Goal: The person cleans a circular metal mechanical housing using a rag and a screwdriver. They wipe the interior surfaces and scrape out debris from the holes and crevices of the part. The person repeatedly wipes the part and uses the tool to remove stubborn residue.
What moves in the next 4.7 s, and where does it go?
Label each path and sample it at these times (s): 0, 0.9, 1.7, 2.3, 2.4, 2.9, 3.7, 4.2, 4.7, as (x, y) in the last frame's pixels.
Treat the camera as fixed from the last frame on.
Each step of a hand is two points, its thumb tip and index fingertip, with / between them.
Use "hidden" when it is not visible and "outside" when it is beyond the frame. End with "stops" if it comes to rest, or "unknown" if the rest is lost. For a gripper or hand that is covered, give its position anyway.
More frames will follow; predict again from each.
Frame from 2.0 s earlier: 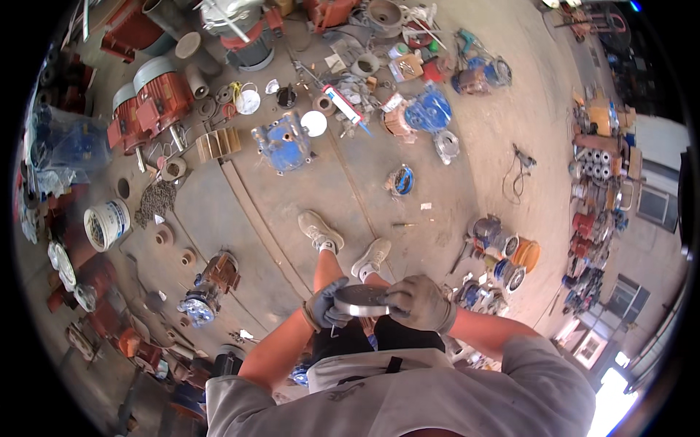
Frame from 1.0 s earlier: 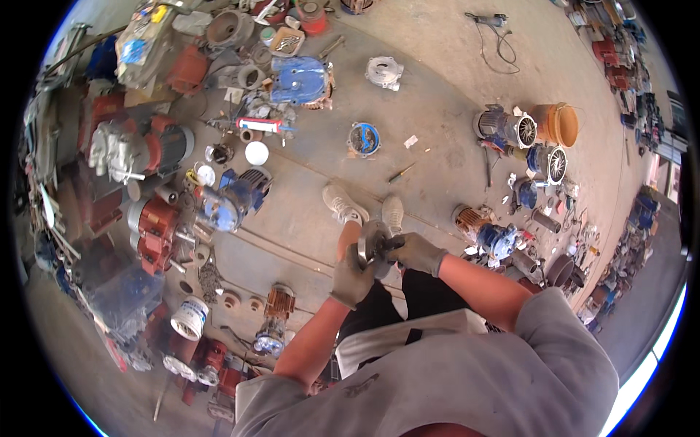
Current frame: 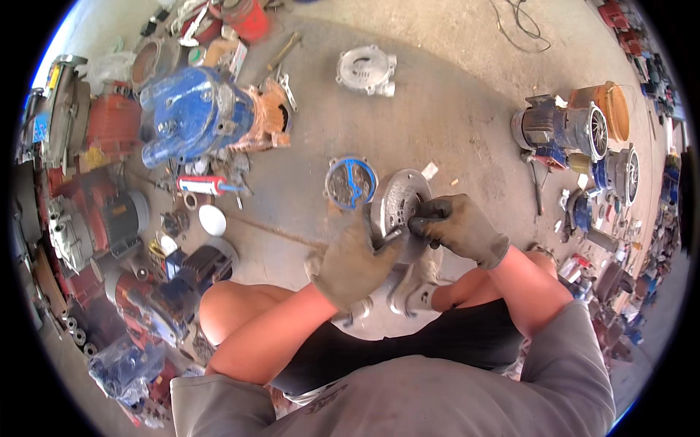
perforated round metal plate: (401, 210) (363, 188) (354, 178) (355, 178) (357, 179) (363, 178) (356, 179) (351, 180) (352, 186)
thin metal hex key: (392, 235) (279, 151) (279, 152) (284, 153) (288, 152) (310, 147) hidden hidden hidden
left hand: (397, 235)/(376, 207) (289, 146)/(279, 138) (288, 147)/(271, 133) (294, 149)/(273, 132) (302, 149)/(276, 135) (325, 141)/(302, 127) (252, 164)/(289, 170) (326, 195)/(310, 199) (334, 196)/(324, 199)
right hand: (413, 226)/(413, 220) (370, 195)/(378, 194) (358, 183)/(366, 186) (355, 184)/(365, 185) (355, 184)/(366, 184) (368, 169)/(372, 169) (327, 220)/(309, 190) (367, 153)/(381, 149) (371, 188)/(375, 197)

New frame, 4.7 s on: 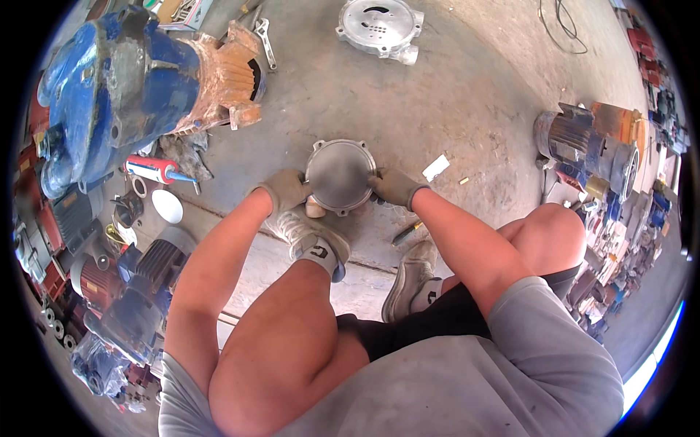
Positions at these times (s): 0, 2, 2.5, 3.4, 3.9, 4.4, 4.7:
thin metal hex key: hidden (303, 157) (375, 177) (385, 190) (370, 181) (367, 158) (361, 157)
left hand: (316, 186)/(303, 185) (316, 136)/(337, 145) (318, 160)/(336, 147) (344, 183)/(350, 186) (343, 189)/(349, 172) (340, 162)/(349, 150) (339, 166)/(344, 154)
right hand: (364, 178)/(367, 187) (332, 206)/(343, 165) (419, 189)/(414, 175) (422, 201)/(411, 191) (407, 190)/(400, 188) (392, 167)/(393, 159) (384, 164)/(380, 158)

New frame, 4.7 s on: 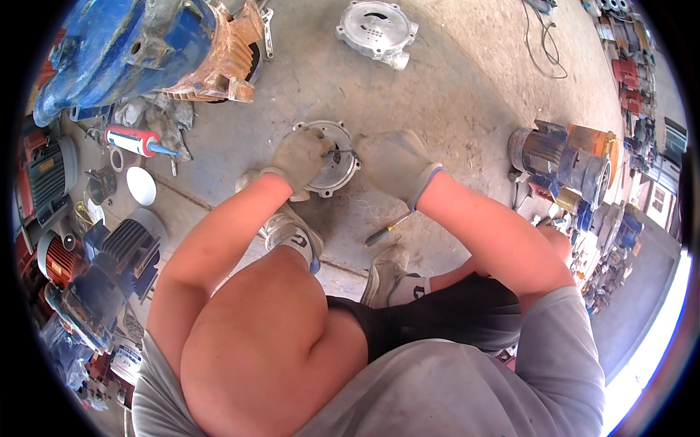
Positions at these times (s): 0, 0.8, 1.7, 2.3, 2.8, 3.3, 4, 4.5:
thin metal hex key: (345, 151) (348, 135) (352, 138) (355, 139) (349, 139) (348, 138) (352, 141) (343, 146)
left hand: (320, 160)/(327, 149) (336, 149)/(330, 129) (336, 150)/(342, 136) (332, 151)/(344, 137) (332, 152)/(339, 137) (333, 148)/(340, 134) (335, 155)/(344, 139) (316, 196)/(315, 156)
right hand: (368, 156)/(364, 151) (364, 147)/(340, 133) (357, 148)/(364, 138) (360, 117)/(350, 133) (351, 153)/(352, 140) (359, 140)/(362, 121) (362, 141)/(357, 120) (368, 146)/(374, 140)

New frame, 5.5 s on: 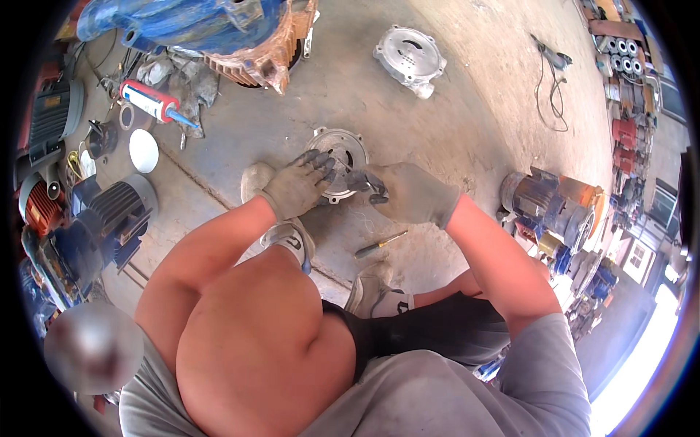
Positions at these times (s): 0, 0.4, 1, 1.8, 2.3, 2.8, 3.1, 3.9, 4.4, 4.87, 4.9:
thin metal hex key: (363, 184) (373, 159) hidden hidden hidden hidden hidden hidden hidden hidden hidden
left hand: (317, 196)/(329, 173) (320, 196)/(334, 169) (317, 196)/(331, 180) (318, 192)/(332, 176) (315, 193)/(323, 180) (311, 200)/(322, 176) (315, 201)/(322, 154) (314, 196)/(319, 161) stops
right hand: (375, 199)/(361, 170) (377, 171)/(375, 159) (355, 168)/(349, 154) (357, 166)/(353, 155) (349, 165)/(353, 164) (350, 166)/(351, 160) (351, 165)/(351, 148) (350, 164)/(343, 150) (349, 165)/(354, 160) stops

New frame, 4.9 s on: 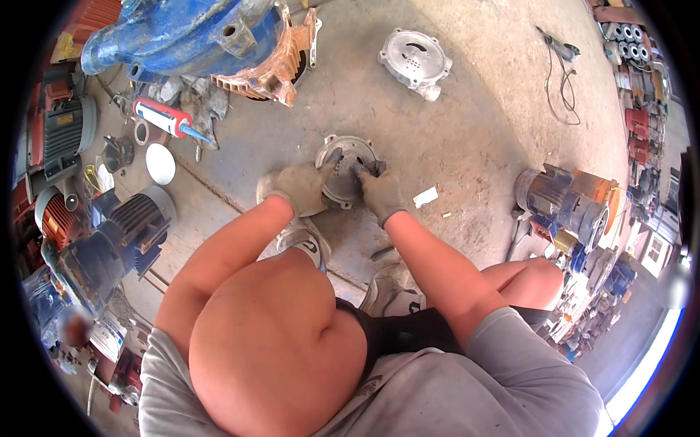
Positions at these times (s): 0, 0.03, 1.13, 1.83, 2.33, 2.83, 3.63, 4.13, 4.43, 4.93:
yellow and black screwdriver: (384, 253) (384, 253) (384, 253) (384, 253) (384, 253) (384, 253) (402, 242) (424, 186) (411, 199) (414, 209)
large dirty gray rag: (188, 98) (188, 98) (188, 98) (188, 98) (188, 98) (188, 98) (188, 98) (218, 128) (272, 130) (287, 148)
left hand: (324, 208)/(329, 166) (326, 207)/(329, 165) (332, 205)/(331, 164) (330, 206)/(329, 161) (331, 204)/(335, 159) (317, 180)/(308, 148) (215, 143)/(198, 137) (284, 186)/(282, 179) (321, 181)/(325, 180) (355, 229)/(359, 220)
right hand: (357, 169)/(364, 167) (358, 170)/(364, 167) (367, 169)/(355, 157) (359, 169)/(366, 152) (364, 167)/(367, 154) (331, 162)/(317, 160) (390, 244)/(387, 250) (421, 189)/(417, 185) (392, 201)/(383, 199) (385, 214)/(381, 214)

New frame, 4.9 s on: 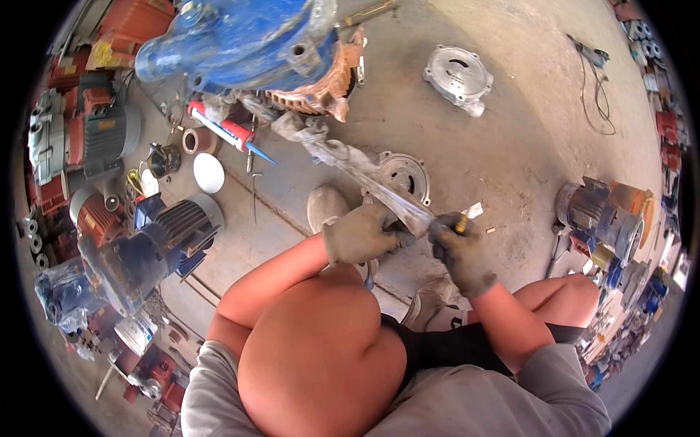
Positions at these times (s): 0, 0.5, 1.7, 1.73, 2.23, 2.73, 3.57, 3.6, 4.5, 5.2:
yellow and black screwdriver: (463, 223) (483, 231) (441, 223) (440, 223) (432, 214) (426, 213) (418, 208) (416, 209) (426, 200) (418, 197)
large dirty gray rag: (345, 162) (375, 162) (336, 158) stops
small gray rag strip: hidden (449, 234) (384, 201) (384, 201) (385, 197) (385, 204) (389, 207) (389, 207) (399, 192) (402, 184)
left hand: (406, 241)/(410, 233) (407, 273)/(410, 244) (374, 207)/(366, 218) (374, 206)/(366, 217) (377, 201)/(365, 212) (366, 220)/(364, 221) (385, 224)/(371, 208) (386, 224)/(372, 207) (391, 213)/(394, 187) (396, 216)/(405, 185)
right hand: (435, 227)/(431, 227) (466, 249)/(469, 246) (450, 238)/(444, 219) (450, 238)/(444, 221) (445, 231)/(439, 219) (442, 231)/(433, 218) (434, 225)/(434, 226) (433, 226)/(434, 226) (434, 204)/(436, 209) (428, 210)/(434, 212)

